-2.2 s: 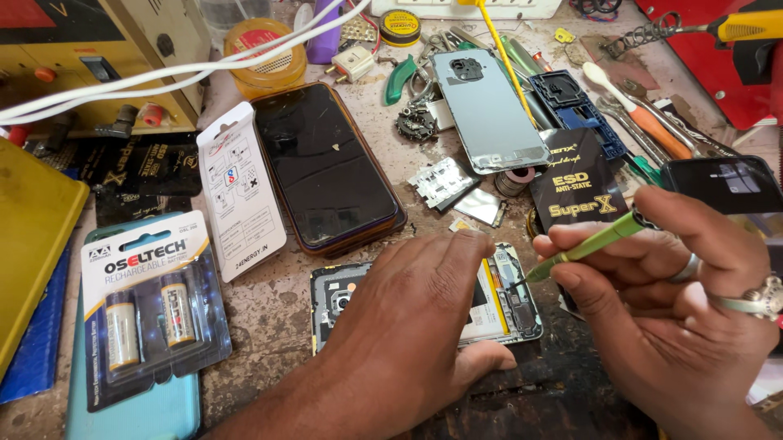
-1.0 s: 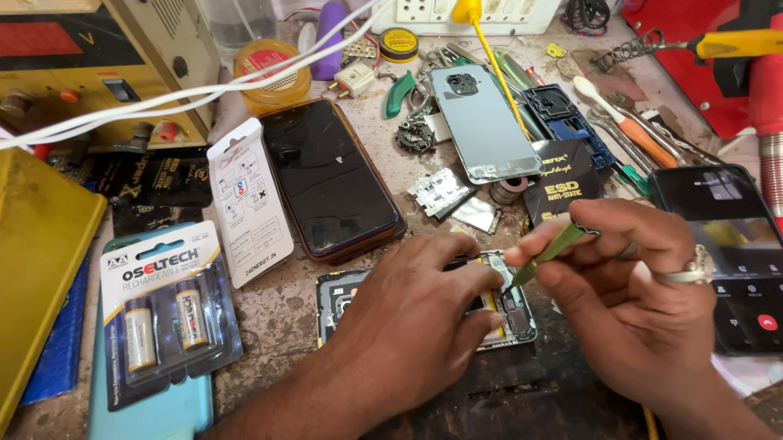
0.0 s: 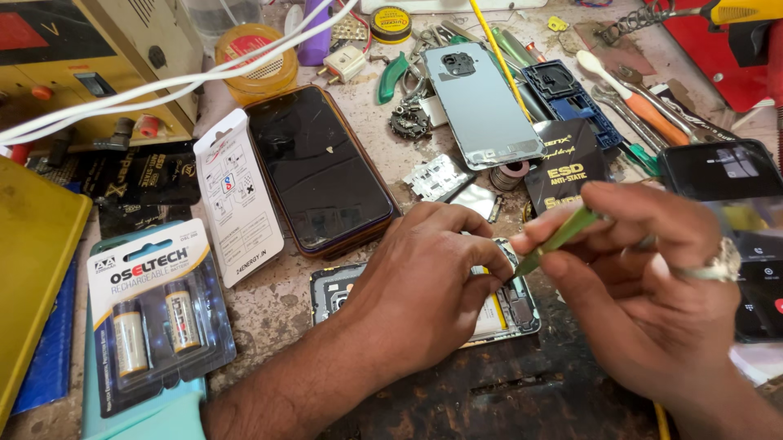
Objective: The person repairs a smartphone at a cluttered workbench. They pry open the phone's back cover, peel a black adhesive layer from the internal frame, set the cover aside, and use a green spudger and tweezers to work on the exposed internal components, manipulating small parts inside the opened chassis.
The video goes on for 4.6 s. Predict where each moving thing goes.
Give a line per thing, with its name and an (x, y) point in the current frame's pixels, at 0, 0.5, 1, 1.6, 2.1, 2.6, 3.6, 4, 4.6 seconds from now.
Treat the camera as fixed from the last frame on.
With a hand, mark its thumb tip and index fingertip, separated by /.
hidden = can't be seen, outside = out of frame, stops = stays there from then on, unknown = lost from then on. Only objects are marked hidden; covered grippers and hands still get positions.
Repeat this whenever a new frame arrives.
opened smartphone with exposed internals: (425, 299) (420, 303) (420, 303) (420, 303) (420, 303) (437, 292) (420, 269) (420, 273) (412, 243)
green precision screwdriver: (557, 240) (614, 206) (664, 279) (640, 268) (624, 273) (620, 265) (616, 257) (617, 255) (623, 253)
left hand: (487, 290)/(502, 281) (486, 291)/(486, 286) (496, 274)/(472, 268) (482, 235)/(486, 234) (473, 389)/(445, 255) (455, 327)/(424, 306) (451, 214)/(442, 219) (460, 214)/(433, 226) (440, 182)/(418, 190)
right hand: (549, 262)/(602, 181) (602, 231)/(682, 162) (642, 278)/(758, 222) (631, 270)/(730, 209) (618, 278)/(701, 214) (613, 270)/(687, 209) (611, 258)/(683, 198) (615, 256)/(683, 195) (620, 253)/(691, 194)

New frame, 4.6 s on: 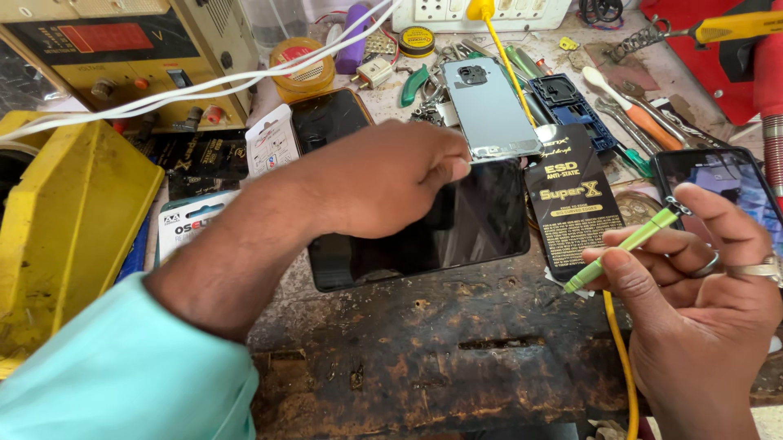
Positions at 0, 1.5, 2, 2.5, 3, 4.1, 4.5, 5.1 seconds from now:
opened smartphone with exposed internals: (422, 229) (431, 296) (431, 284) (430, 289) stops
green precision screwdriver: (619, 251) (570, 203) (645, 257) (627, 222) (596, 229) (578, 243) (589, 224) (567, 219)
left hand: (450, 176)/(431, 184) (459, 341)/(468, 307) (467, 334)/(453, 272) (517, 364)/(500, 265) (514, 368)/(505, 274) (514, 373)/(510, 271) (514, 369)/(505, 259) (513, 367)/(498, 247)
right hand: (616, 250)/(684, 197) (527, 199)/(550, 209) (623, 218)/(592, 200) (606, 230)/(608, 205) (568, 257)/(654, 183) (557, 274)/(628, 204) (577, 251)/(657, 194) (543, 241)/(618, 177)

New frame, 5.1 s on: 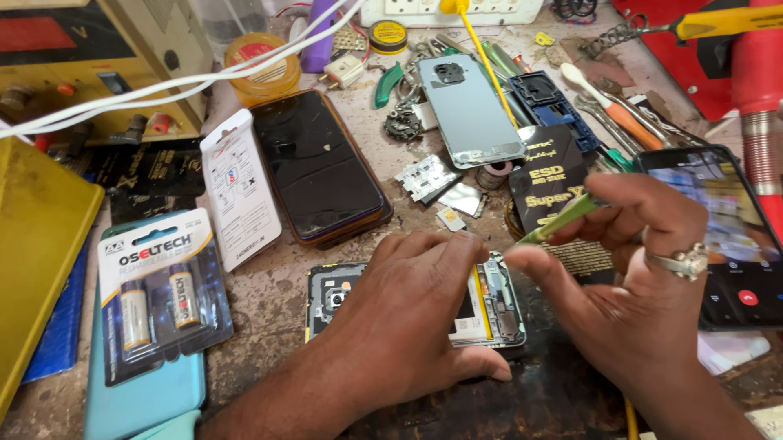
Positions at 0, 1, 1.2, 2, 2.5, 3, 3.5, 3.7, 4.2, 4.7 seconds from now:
opened smartphone with exposed internals: (416, 306) (412, 310) (400, 272) (379, 249) (381, 237) (393, 296) (391, 297) (388, 298) (386, 303) (399, 298)
green precision screwdriver: (553, 224) (624, 184) (649, 183) (636, 187) (633, 189) (574, 219) (554, 312) (537, 310) (527, 293) (547, 305)
left hand: (505, 379)/(483, 255) (462, 364)/(436, 307) (470, 292)/(431, 283) (449, 211)/(409, 213) (463, 233)/(426, 219) (450, 356)/(434, 315) (465, 280)/(460, 273) (454, 282)/(465, 274) (478, 295)/(465, 282) (482, 258)/(478, 248)
right hand: (529, 245)/(605, 179) (578, 207)/(685, 144) (603, 200)/(724, 146) (584, 199)/(693, 141) (582, 204)/(694, 141) (545, 238)/(610, 170) (548, 355)/(555, 333) (539, 351)/(552, 345) (509, 340)/(515, 310) (641, 193)/(649, 177)

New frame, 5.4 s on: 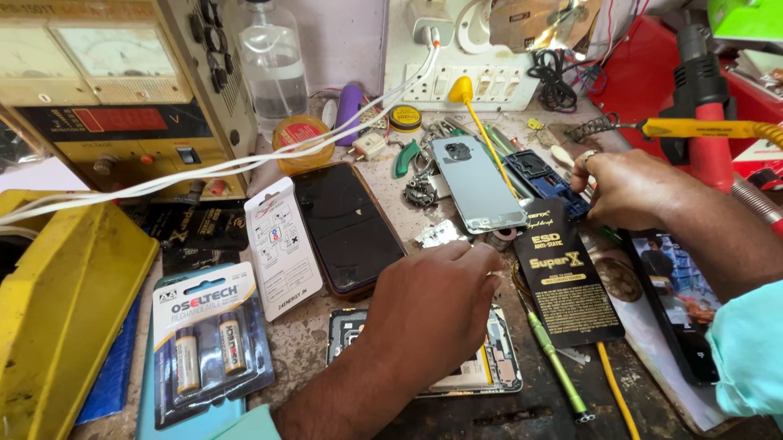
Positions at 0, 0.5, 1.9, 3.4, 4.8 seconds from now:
black metal tweezers: hidden (601, 127) (636, 358) (571, 409) (540, 384)
left hand: (496, 283)/(491, 272) (488, 289)/(480, 285) outside/(495, 315) (501, 385)/(499, 348) outside/(488, 338)
right hand: (589, 228)/(581, 193) (588, 182)/(599, 133) (556, 378)/(570, 351) (544, 417)/(543, 384) (556, 424)/(550, 393)

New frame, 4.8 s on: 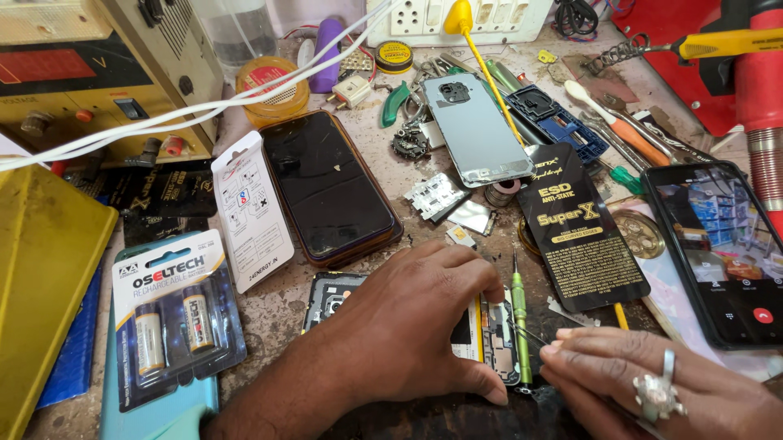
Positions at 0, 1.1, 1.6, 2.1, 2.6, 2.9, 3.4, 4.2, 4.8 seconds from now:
opened smartphone with exposed internals: (411, 328) (410, 324) (408, 327) (407, 324) (417, 320) (416, 313) (419, 314) (435, 319) (430, 318)
black metal tweezers: (544, 346) (544, 350) (646, 340) (647, 337) (653, 360) (643, 362) (657, 327) (664, 352) (662, 349)
left hand: (499, 406)/(489, 301) (493, 409)/(501, 296) (489, 405)/(498, 273) (493, 395)/(495, 269) (502, 390)/(502, 258) (500, 372)/(507, 252) (503, 381)/(517, 263) (523, 385)/(505, 253) (521, 380)/(509, 247)
right hand: (561, 385)/(555, 356) (599, 418)/(544, 364) (587, 361)/(570, 330) (582, 346)/(574, 321) (589, 347)/(585, 319) (573, 344)/(581, 313) (599, 325)/(602, 303) (621, 344)/(629, 326) (612, 336)/(618, 313)

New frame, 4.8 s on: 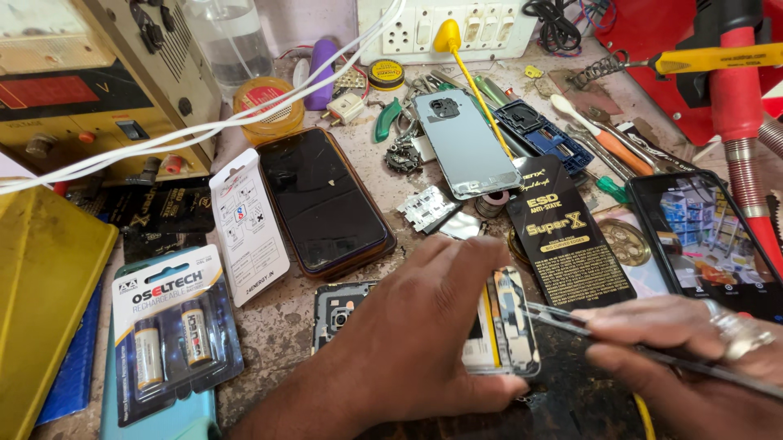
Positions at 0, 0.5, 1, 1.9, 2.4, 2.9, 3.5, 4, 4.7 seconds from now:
opened smartphone with exposed internals: (425, 328) (377, 326) (382, 252) (375, 350) (393, 356) (399, 364) (410, 363) (412, 362) (430, 375)
black metal tweezers: (655, 354) (686, 359) (680, 362) (550, 370) (610, 350) (627, 376) (630, 308) (573, 333) (568, 342)
left hand: (515, 388)/(500, 257) (460, 376)/(436, 337) (447, 218)/(439, 213) (441, 390)/(457, 351) (473, 419)/(469, 380) outside/(473, 297) outside/(474, 300) outside/(479, 296) outside/(490, 283)
right hand: (606, 342)/(610, 319) (647, 338)/(654, 325) (632, 334)/(641, 321) (504, 384)/(520, 348) (585, 342)/(578, 304) (549, 356)/(555, 320) (553, 324)/(577, 302) (536, 344)/(549, 324) (599, 401)/(560, 364)

